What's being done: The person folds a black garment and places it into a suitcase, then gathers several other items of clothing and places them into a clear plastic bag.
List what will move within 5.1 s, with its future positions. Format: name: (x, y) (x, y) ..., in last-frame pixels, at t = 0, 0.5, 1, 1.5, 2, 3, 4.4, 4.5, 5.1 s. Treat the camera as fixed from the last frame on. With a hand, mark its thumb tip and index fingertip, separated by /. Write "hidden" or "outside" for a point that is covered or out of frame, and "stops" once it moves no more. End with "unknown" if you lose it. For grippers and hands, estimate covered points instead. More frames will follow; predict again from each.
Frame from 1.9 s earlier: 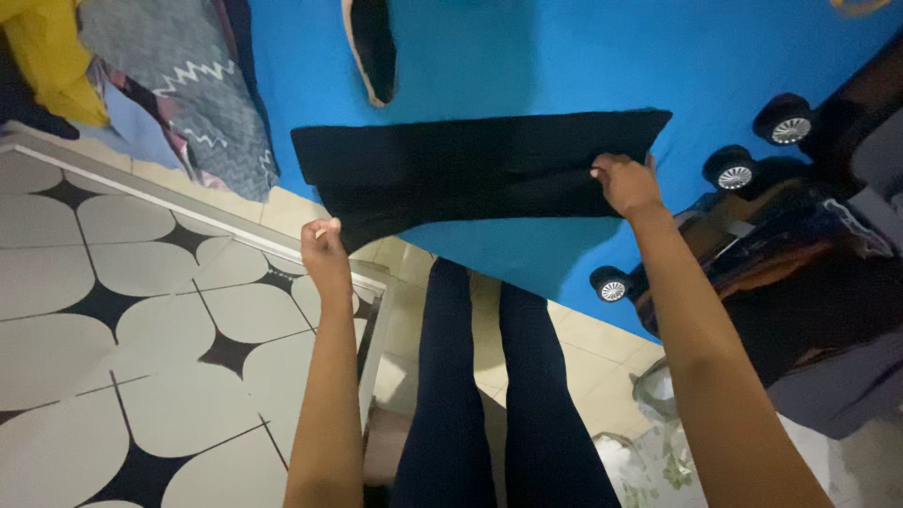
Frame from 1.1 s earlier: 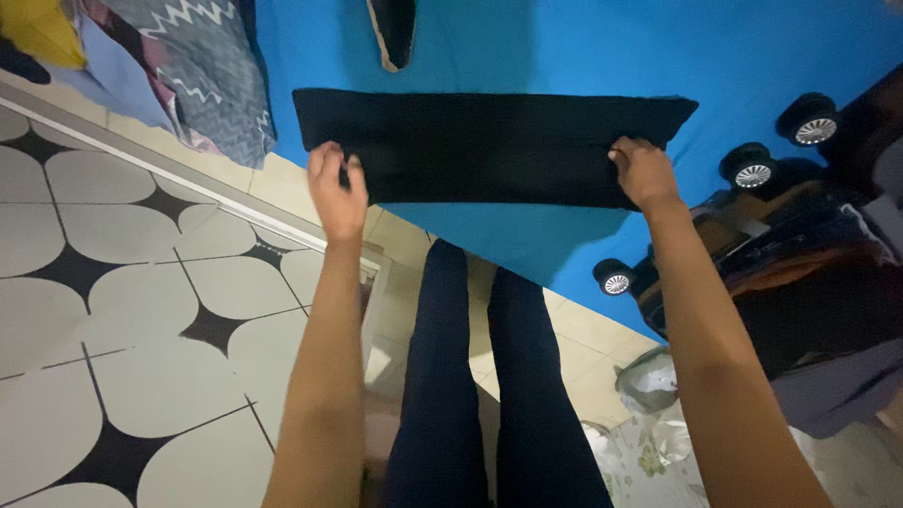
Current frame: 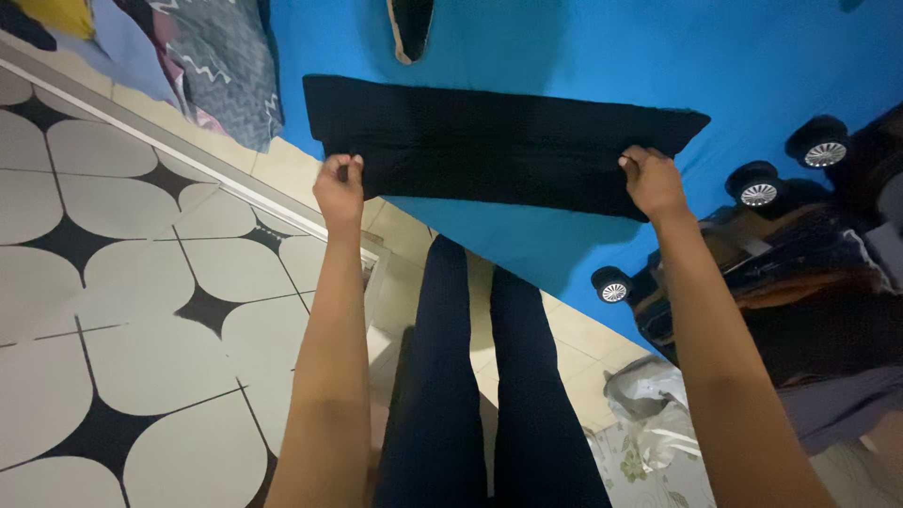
black garment: (498, 147) (497, 148) (494, 153) (499, 150) (498, 151) (500, 156) (504, 148) (502, 150) (481, 156)
left hand: (357, 157)/(351, 161) (307, 132)/(303, 133) (350, 170)/(317, 131) (360, 162)/(313, 103) (338, 145)/(300, 98) (416, 175)/(407, 132) (361, 205)/(351, 197) (363, 205)/(354, 198) (346, 175)/(335, 168)
right hand: (624, 159)/(626, 157) (623, 158)/(625, 156) (638, 144)/(637, 143) (631, 148)/(632, 157) (587, 185)/(582, 194) (610, 139)/(618, 132) (387, 158)/(388, 155) (390, 162)/(387, 156) (383, 151)/(386, 142)

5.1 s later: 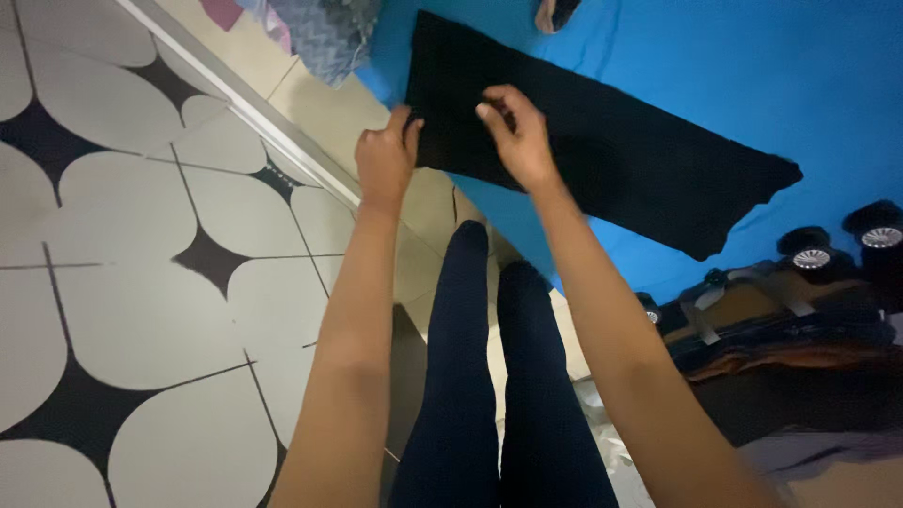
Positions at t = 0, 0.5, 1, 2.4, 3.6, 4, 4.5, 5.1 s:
black garment: (590, 144) (596, 146) (602, 147) (666, 175) (707, 190) (633, 177) (604, 166) (605, 170)
left hand: (420, 121)/(408, 109) (434, 97)/(402, 87) (502, 94)/(497, 46) (570, 197)/(582, 137) (753, 367)/(825, 325) (557, 258)/(582, 241) (522, 219)/(519, 209) (499, 223)/(501, 217)
right hand: (481, 107)/(484, 96) (520, 163)/(536, 128) (794, 172)/(806, 159) (530, 172)/(537, 175) (674, 210)/(664, 196) (644, 249)/(632, 238) (565, 254)/(566, 253) (583, 271)/(593, 271)

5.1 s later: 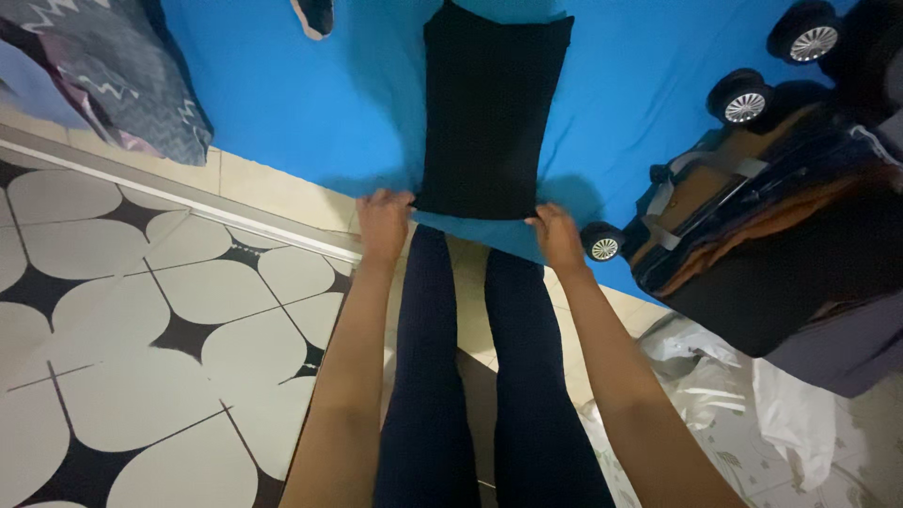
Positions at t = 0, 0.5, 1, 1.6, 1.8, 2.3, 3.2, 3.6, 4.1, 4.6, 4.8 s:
left hand: (412, 209)/(412, 203) (412, 208)/(411, 204) (417, 206)/(417, 202) (419, 206)/(417, 200) (417, 204)/(415, 200) (423, 205)/(420, 199) (405, 200)/(404, 197) (404, 205)/(403, 195) (430, 122)/(427, 120) (434, 112)/(431, 113) (439, 111)/(439, 109)
right hand: (527, 219)/(538, 214) (531, 219)/(535, 213) (531, 221)/(533, 216) (534, 224)/(538, 217) (534, 222)/(538, 214) (538, 220)/(541, 213) (526, 214)/(532, 210) (529, 219)/(532, 217) (550, 136)/(549, 142) (555, 138)/(556, 134) (560, 136)/(558, 132)

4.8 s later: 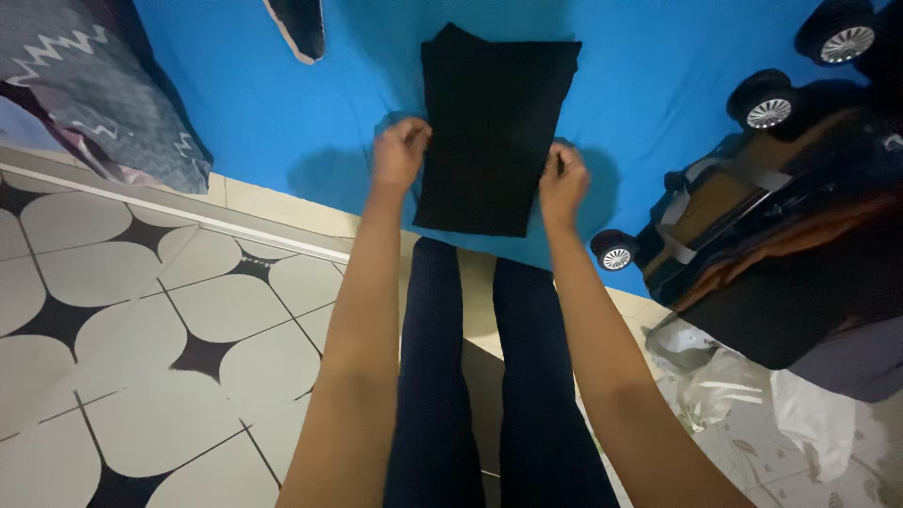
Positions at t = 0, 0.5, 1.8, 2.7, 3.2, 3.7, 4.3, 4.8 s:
left hand: (427, 130)/(426, 128) (422, 108)/(420, 111) (413, 152)/(408, 148) (405, 155)/(403, 174) (416, 105)/(417, 109) (424, 85)/(414, 78) (422, 60)/(418, 56) (419, 153)/(411, 151)
right hand: (553, 150)/(552, 145) (555, 137)/(548, 144) (535, 163)/(538, 162) (525, 182)/(528, 184) (552, 118)/(555, 118) (557, 120)/(555, 115) (575, 88)/(569, 93) (537, 178)/(540, 176)

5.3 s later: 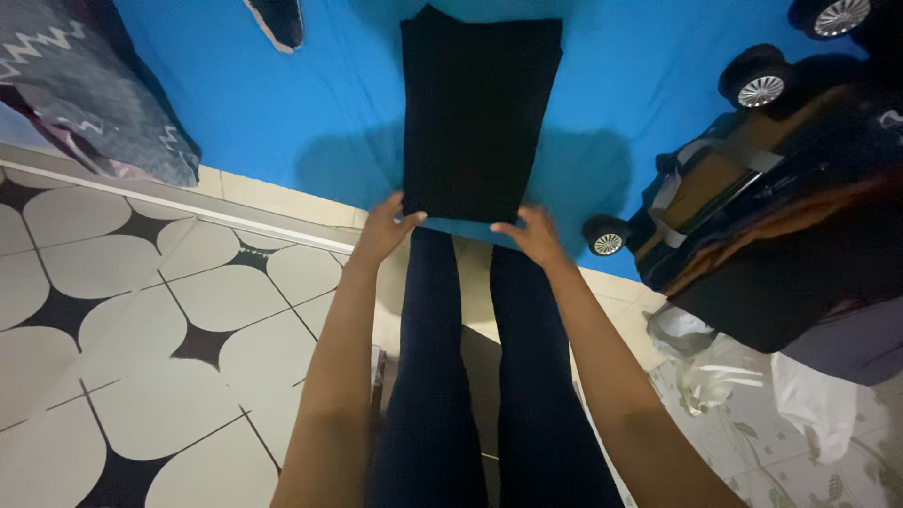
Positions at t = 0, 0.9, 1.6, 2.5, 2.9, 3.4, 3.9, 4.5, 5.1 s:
black garment: (474, 117) (461, 129) (866, 247) (824, 209) (820, 225) outside (836, 190) (806, 197) (851, 242)
left hand: (425, 213)/(409, 199) (441, 158)/(417, 132) (772, 261)/(759, 184) (741, 183)/(768, 116) (745, 183)/(803, 114) (762, 240)/(867, 211) (722, 267)/(745, 220) (699, 290)/(715, 253) (512, 276)/(513, 224)
right hand: (495, 226)/(503, 218) (488, 159)/(518, 152) (814, 290)/(820, 268) (803, 203)/(827, 180) (803, 205)/(828, 175) (833, 252)/(871, 236) (757, 183)/(853, 131) (830, 222)/outside outside

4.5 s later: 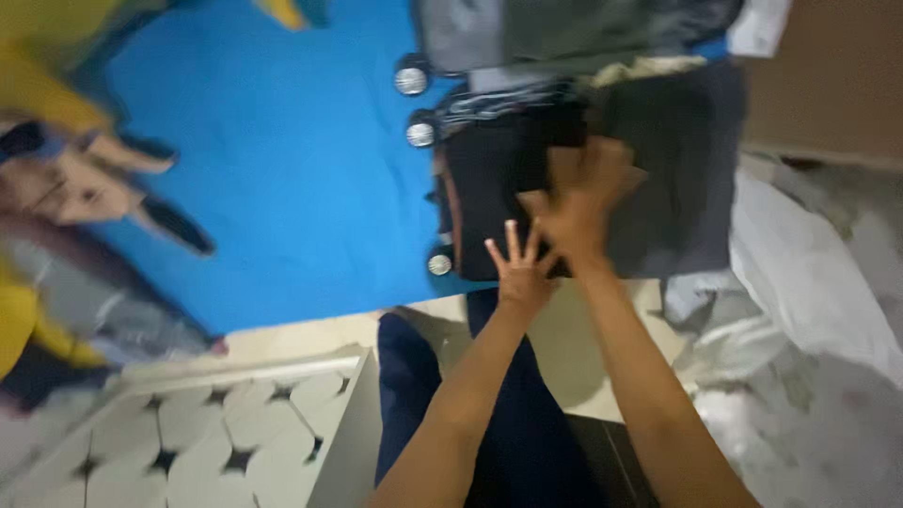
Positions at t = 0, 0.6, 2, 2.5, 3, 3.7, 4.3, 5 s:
black garment: (505, 190) (463, 222) (463, 222) (463, 222) (463, 222) hidden hidden hidden
translucent yellow plastic bag: (279, 11) (279, 11) (279, 11) outside outside outside outside outside
left hand: (559, 287)/(558, 250) (313, 333)/(282, 303) (128, 274)/(93, 264) (142, 116)/(101, 128) outside outside outside outside
right hand: (529, 199)/(584, 150) (435, 133)/(444, 97) (156, 1)/outside outside outside outside outside outside

